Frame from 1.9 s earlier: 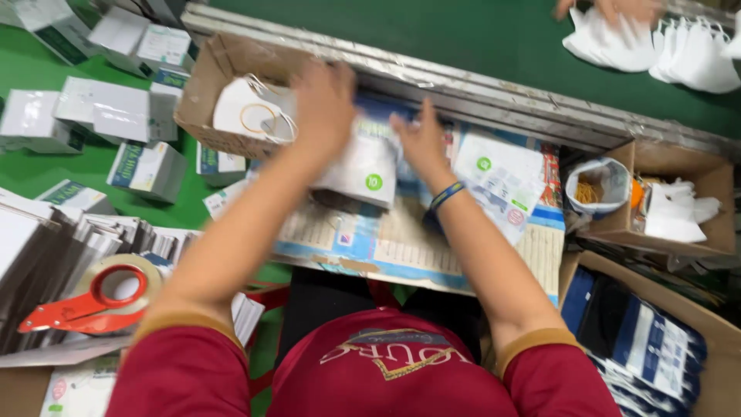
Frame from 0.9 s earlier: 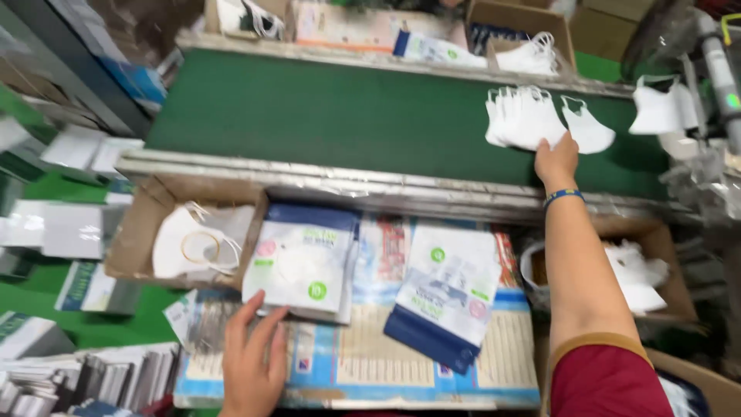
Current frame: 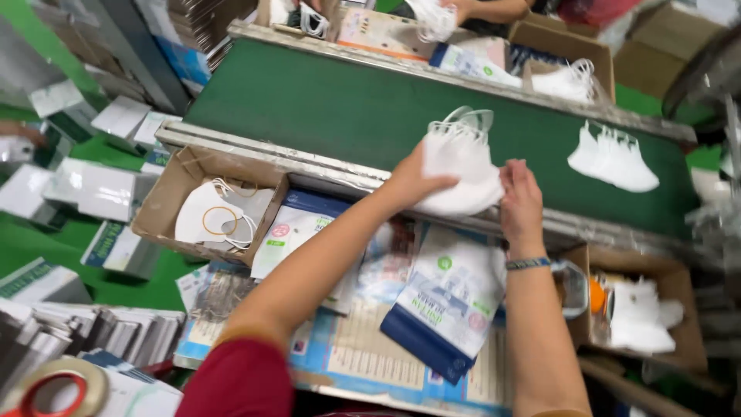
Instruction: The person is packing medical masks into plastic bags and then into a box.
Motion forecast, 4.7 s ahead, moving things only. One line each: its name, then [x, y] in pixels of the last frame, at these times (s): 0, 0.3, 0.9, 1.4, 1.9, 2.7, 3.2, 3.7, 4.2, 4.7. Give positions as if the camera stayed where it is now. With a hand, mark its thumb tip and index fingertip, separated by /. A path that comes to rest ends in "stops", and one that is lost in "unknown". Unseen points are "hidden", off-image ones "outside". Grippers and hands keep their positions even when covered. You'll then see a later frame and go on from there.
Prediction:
bunch of white masks: [461, 169] outside outside outside outside outside outside outside [396, 395] outside
single white mask: [211, 217] [211, 217] [211, 217] [211, 217] [211, 217] [211, 217] [211, 217] [280, 247] [300, 290] outside
left hand: [454, 186]/[442, 144] outside/[397, 371] outside outside outside outside/[498, 404] outside [258, 231]/[264, 226] [274, 290]/[274, 270] outside/[376, 376]
right hand: [505, 170]/[496, 163] outside/[398, 395] outside outside outside outside outside outside [409, 406]/[405, 384] outside

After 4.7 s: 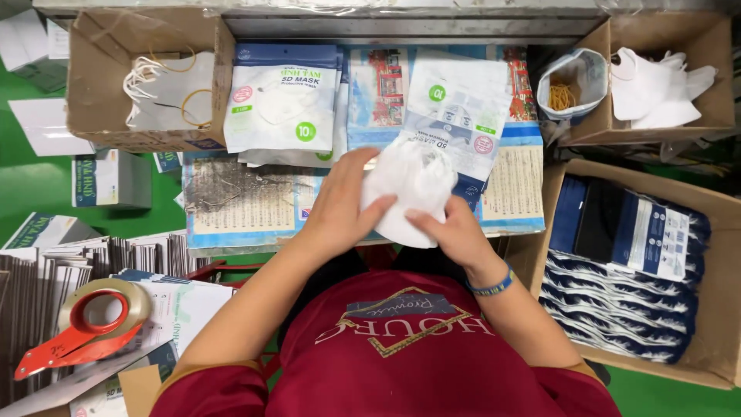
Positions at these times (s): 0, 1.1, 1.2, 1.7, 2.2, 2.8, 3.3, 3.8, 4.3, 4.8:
bunch of white masks: [411, 191] [415, 239] [438, 236] [432, 240] [414, 193] [426, 194] hidden hidden hidden hidden
white and blue mask bag: [457, 116] [451, 116] [447, 119] [447, 119] [451, 139] [460, 182] [441, 250] [463, 290] [426, 294] [410, 277]
left hand: [391, 198]/[374, 153] [399, 231]/[407, 179] [432, 228]/[431, 183] [438, 237]/[441, 216] [403, 186]/[414, 173] [431, 184]/[430, 173] [446, 263]/[458, 263] [450, 301]/[462, 291] [412, 279]/[402, 270] [376, 267]/[363, 259]
right hand: [413, 214]/[405, 199] [449, 174]/[452, 168] [445, 173]/[453, 172] [452, 161]/[441, 136] [464, 163]/[449, 155] [433, 212]/[432, 182] [422, 285]/[415, 254] [485, 284]/[479, 275] [461, 251]/[461, 251] [451, 230]/[449, 228]

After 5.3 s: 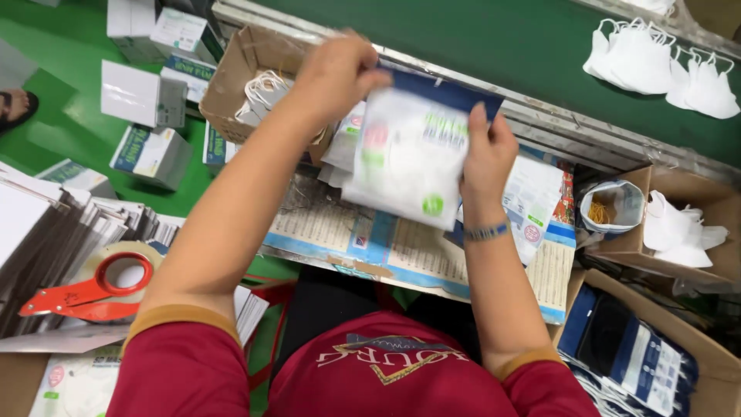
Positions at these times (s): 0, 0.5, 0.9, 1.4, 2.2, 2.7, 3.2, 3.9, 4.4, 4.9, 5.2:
white and blue mask bag: [417, 151] [403, 141] [407, 198] [399, 234] [155, 363] [58, 373] [14, 399] hidden hidden hidden hidden
stack of filled mask bags: [345, 145] [400, 152] [413, 178] [398, 209] [169, 345] [82, 360] [40, 388] hidden hidden hidden hidden
white printed cardboard box: [52, 380] [52, 380] [52, 380] [52, 380] [52, 380] [52, 380] [17, 401] outside [3, 390] [35, 384] [33, 384]
orange tape dispenser: [98, 284] [98, 284] [98, 284] [98, 284] [98, 284] [98, 284] [98, 284] [98, 284] [98, 284] outside outside
left hand: [388, 83]/[370, 65] [397, 157]/[352, 109] [385, 214]/[349, 103] [388, 240]/[350, 167] [114, 416]/[111, 368] [44, 388]/[50, 358] [71, 362]/[32, 354] outside/[33, 402] [24, 409]/outside [14, 416]/outside [17, 393]/[3, 372]
right hand: [476, 109]/[468, 118] [425, 137]/[418, 146] [427, 211]/[447, 171] [408, 214]/[426, 186] [267, 353]/[245, 325] [199, 343]/[188, 327] [33, 377]/[6, 360] [13, 353]/[35, 342] [10, 394]/[26, 372] [99, 298]/[115, 275] [35, 339]/[64, 328]

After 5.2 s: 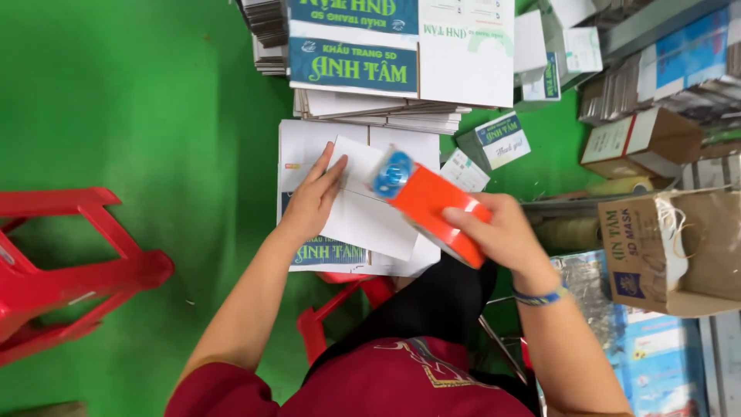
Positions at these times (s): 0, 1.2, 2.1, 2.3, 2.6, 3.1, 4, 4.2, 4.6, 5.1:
white printed cardboard box: [368, 203] [340, 208] [345, 203] [349, 199] [355, 193] [363, 191] [332, 166] [343, 172] [402, 157] outside
orange tape dispenser: [434, 208] [392, 214] [381, 209] [402, 216] [485, 236] [464, 234] [430, 152] stops
left hand: [337, 182]/[347, 157] [288, 166]/[292, 176] [331, 190]/[311, 147] [322, 189]/[302, 145] [320, 184]/[304, 143] [328, 186]/[313, 142] [327, 185]/[305, 147] [309, 180]/[280, 148] [347, 263]/[341, 256] [597, 102]/[596, 31]
right hand: [449, 210]/[444, 208] [393, 206]/[410, 216] [371, 204]/[403, 219] [401, 214]/[428, 223] [496, 236]/[502, 240] [460, 226]/[480, 235] [356, 180]/[357, 137] [382, 180]/[402, 149] [512, 244]/[555, 181] outside

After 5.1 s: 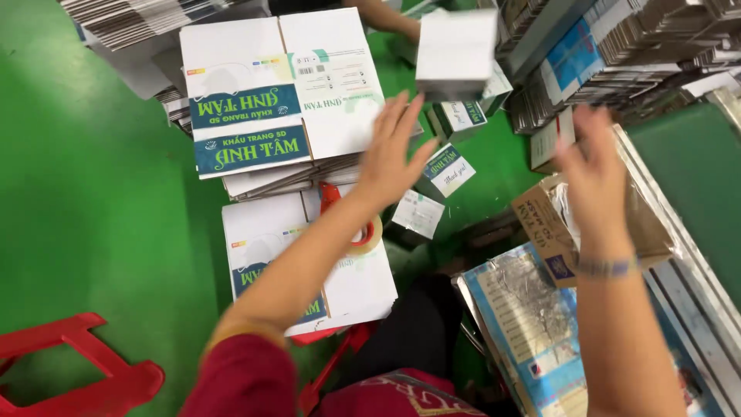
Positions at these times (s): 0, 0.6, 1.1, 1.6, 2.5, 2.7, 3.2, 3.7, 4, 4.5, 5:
orange tape dispenser: [351, 220] [351, 220] [351, 220] [351, 220] [351, 220] [351, 220] [342, 206] [314, 268] [320, 268] [321, 265] [307, 272]
white printed cardboard box: [284, 93] [76, 172] [250, 278] [256, 290] [260, 288] [230, 268] [222, 261] [244, 289] [217, 308] stops
left hand: [437, 146]/[414, 95] [208, 137]/[219, 131] [305, 293]/[315, 272] [275, 378]/[280, 345] [233, 301]/[214, 269] [196, 290]/[179, 264] [184, 279]/[177, 253] [226, 272]/[225, 248] [205, 251]/[198, 230] [221, 233]/[250, 253] [236, 249]/[256, 258]
right hand: [558, 146]/[578, 113] [531, 235]/[526, 213] [319, 306]/[308, 262] [311, 246]/[312, 224] [285, 312]/[284, 279] [300, 244]/[299, 217] [348, 236]/[354, 235] [328, 277]/[325, 264] [334, 270]/[336, 267] [335, 271]/[335, 262] [325, 282]/[324, 267]

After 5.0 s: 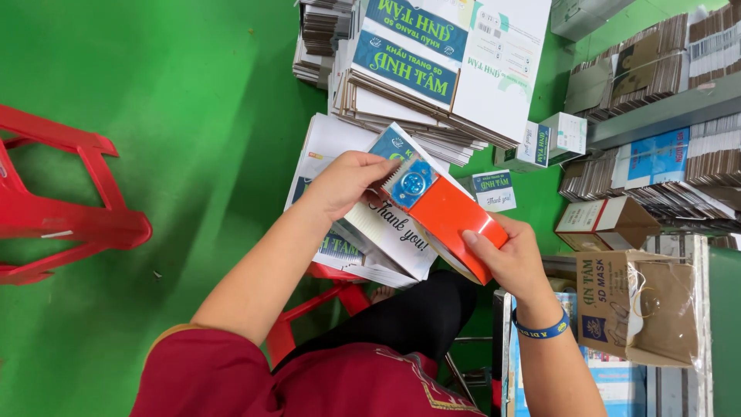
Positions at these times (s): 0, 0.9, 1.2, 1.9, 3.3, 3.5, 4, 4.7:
orange tape dispenser: [446, 218] [443, 213] [443, 212] [445, 206] [461, 184] [468, 185] [482, 187] [482, 187]
white printed cardboard box: [384, 211] [384, 211] [384, 211] [408, 195] [431, 177] [433, 179] [364, 218] [405, 214]
left hand: [396, 163]/[402, 181] [360, 122]/[361, 137] [361, 132]/[361, 145] [396, 158]/[395, 113] [385, 171]/[393, 128] [389, 171]/[396, 129] [295, 184]/[309, 193] [413, 294]/[434, 223]
right hand: [467, 235]/[460, 221] [456, 203]/[461, 216] [449, 198]/[461, 217] [446, 197]/[467, 219] [448, 195]/[441, 187] [464, 200]/[457, 192] [439, 220]/[415, 210] [437, 173]/[435, 157]

